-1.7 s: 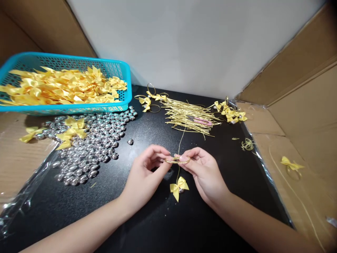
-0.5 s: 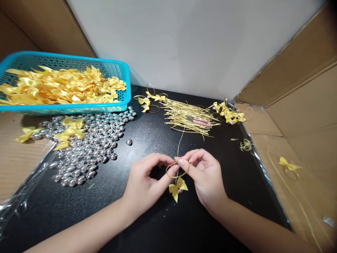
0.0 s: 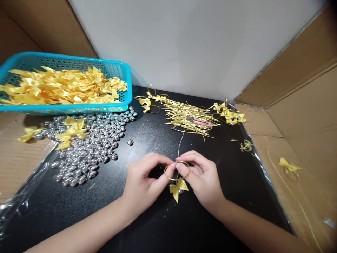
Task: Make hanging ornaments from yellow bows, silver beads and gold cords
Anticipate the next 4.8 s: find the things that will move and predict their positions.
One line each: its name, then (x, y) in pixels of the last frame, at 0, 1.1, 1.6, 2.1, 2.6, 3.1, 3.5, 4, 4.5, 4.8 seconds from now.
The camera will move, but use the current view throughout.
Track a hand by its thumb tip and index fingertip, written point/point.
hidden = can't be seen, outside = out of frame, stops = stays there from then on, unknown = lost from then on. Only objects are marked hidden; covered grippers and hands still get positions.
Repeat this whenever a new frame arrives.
gold ring: (176, 171) (184, 189) (186, 197) (193, 189) (191, 187) (192, 188) stops
yellow bow with silver bead: (179, 188) (178, 189) (181, 184) (187, 177) stops
long gold cord: (180, 143) (180, 143) (181, 153) (183, 147) stops
left hand: (173, 166)/(173, 170) (171, 190)/(171, 184) (176, 188)/(175, 192) (189, 178)/(184, 174) (191, 177)/(188, 181) (187, 175)/(182, 172) (187, 176)/(181, 179) (192, 183)/(188, 180) (192, 182)/(189, 182) (190, 182)/(187, 184)
right hand: (177, 165)/(178, 163) (183, 179)/(183, 184) (184, 185)/(183, 190) (191, 178)/(189, 183) (189, 178)/(190, 182) (191, 179)/(190, 182) (191, 178)/(191, 181) (191, 179)/(189, 182) (190, 180)/(189, 183) (189, 181)/(189, 184)

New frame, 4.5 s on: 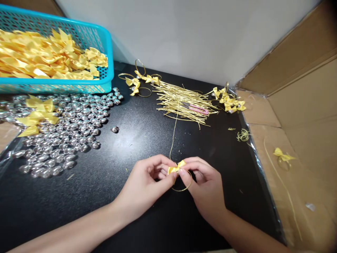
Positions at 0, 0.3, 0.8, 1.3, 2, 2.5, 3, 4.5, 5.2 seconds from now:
gold ring: (182, 180) (181, 181) (177, 182) (177, 187) (169, 174) (178, 173) (177, 173) (128, 133) hidden
yellow bow with silver bead: (176, 168) (176, 168) (175, 168) (175, 170) (173, 166) (172, 169) (173, 166) (137, 123) hidden
long gold cord: (174, 134) (174, 134) (174, 134) (173, 136) (179, 137) (179, 138) (176, 136) (178, 156) (214, 93)
left hand: (183, 173)/(179, 173) (181, 174)/(177, 175) (179, 173)/(174, 174) (175, 178)/(171, 178) (170, 168)/(169, 168) (174, 173)/(172, 176) (176, 171)/(172, 173) (136, 129)/(134, 128) unknown
right hand: (181, 170)/(179, 174) (180, 172)/(179, 176) (180, 173)/(177, 174) (183, 170)/(187, 168) (179, 185)/(168, 178) (179, 170)/(174, 170) (179, 169)/(177, 179) (263, 171)/(259, 169) (264, 106)/(258, 89)

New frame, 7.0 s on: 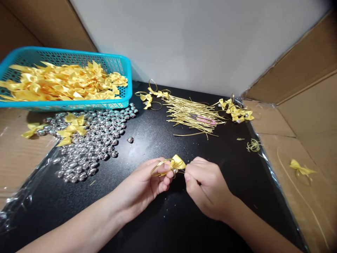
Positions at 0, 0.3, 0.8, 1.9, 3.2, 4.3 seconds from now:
gold ring: (162, 169) (161, 170) (162, 173) (163, 175) (163, 180) (165, 175)
yellow bow with silver bead: (177, 164) (178, 166) (177, 170) (178, 175) (180, 176) (171, 167)
long gold cord: (184, 171) (184, 172) (184, 175) (185, 180) (184, 183) (184, 173)
left hand: (177, 170)/(168, 169) (178, 171)/(170, 172) (178, 174)/(166, 175) (179, 177)/(171, 178) (180, 176)/(174, 180) (177, 167)/(168, 164)
right hand: (187, 176)/(198, 192) (188, 177)/(196, 194) (187, 180)/(196, 195) (187, 183)/(199, 202) (187, 186)/(201, 204) (192, 169)/(191, 168)

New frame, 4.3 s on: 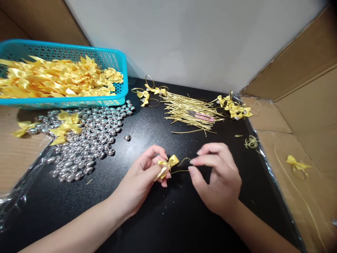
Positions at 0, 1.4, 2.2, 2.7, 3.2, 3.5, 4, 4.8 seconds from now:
gold ring: (162, 173) (158, 166) (176, 176) (175, 176) (168, 171) (165, 162) (166, 159) (163, 160)
yellow bow with silver bead: (169, 164) (170, 163) (172, 166) (172, 166) (166, 157) (165, 154) (167, 153) (169, 157)
long gold cord: (182, 171) (179, 170) (185, 160) (184, 165) (180, 163) (204, 154) (235, 156) (230, 148)
left hand: (174, 165)/(165, 162) (172, 166)/(167, 161) (173, 169)/(170, 166) (172, 166)/(166, 164) (167, 158)/(160, 159) (166, 157)/(162, 158) (169, 156)/(165, 156) (169, 157)/(164, 158)
right hand: (190, 167)/(189, 166) (177, 170)/(179, 184) (181, 167)/(177, 167) (183, 170)/(178, 179) (204, 169)/(207, 172) (264, 155)/(278, 152) outside (312, 130)/outside

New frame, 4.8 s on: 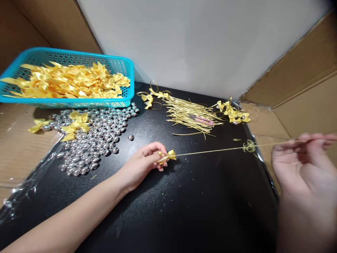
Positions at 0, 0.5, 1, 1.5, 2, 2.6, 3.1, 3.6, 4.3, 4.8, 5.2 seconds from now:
gold ring: (164, 159) (164, 160) (172, 168) (182, 178) (174, 168) (176, 171) (176, 167) (176, 169) stops
yellow bow with silver bead: (169, 156) (169, 158) (176, 162) (181, 170) (180, 160) (182, 165) (183, 167) (182, 167) (184, 169) stops
long gold cord: (226, 150) (223, 151) (192, 163) (191, 166) (190, 168) (186, 172) (187, 171) (186, 173) (187, 173) (187, 175) (188, 176)
left hand: (169, 156)/(165, 157) (170, 158)/(165, 159) (178, 163)/(176, 160) (185, 173)/(177, 167) (180, 165)/(176, 164) (181, 166)/(176, 167) (183, 166)/(175, 169) (186, 172)/(175, 171) (183, 167)/(178, 172) stops
right hand: (305, 135)/(333, 137) (299, 137)/(323, 140) (215, 156)/(215, 156) (182, 169)/(184, 174) (198, 168)/(195, 173) (190, 174)/(189, 180) (190, 175)/(189, 181) (190, 176)/(188, 182) (191, 177)/(190, 184) (190, 179)/(190, 185) (191, 179)/(192, 187)

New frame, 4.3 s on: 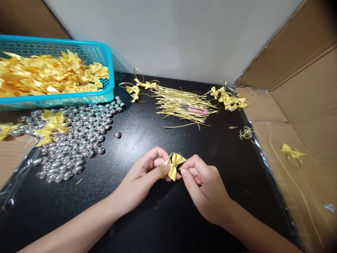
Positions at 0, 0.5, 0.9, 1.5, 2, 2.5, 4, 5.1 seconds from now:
gold ring: (167, 166) (168, 168) (168, 167) (168, 169) (173, 174) (177, 167) (160, 164) (166, 172)
yellow bow with silver bead: (175, 164) (176, 166) (175, 165) (175, 166) (174, 166) (175, 168) (176, 167) (177, 173)
long gold cord: (180, 169) (180, 171) (181, 172) (180, 171) (181, 169) (183, 160) (180, 169) hidden
left hand: (174, 163)/(169, 168) (174, 164)/(169, 167) (173, 164)/(169, 168) (172, 165)/(169, 169) (176, 175)/(171, 170) (171, 176)/(171, 171) (175, 168)/(169, 173) (178, 175)/(178, 178)

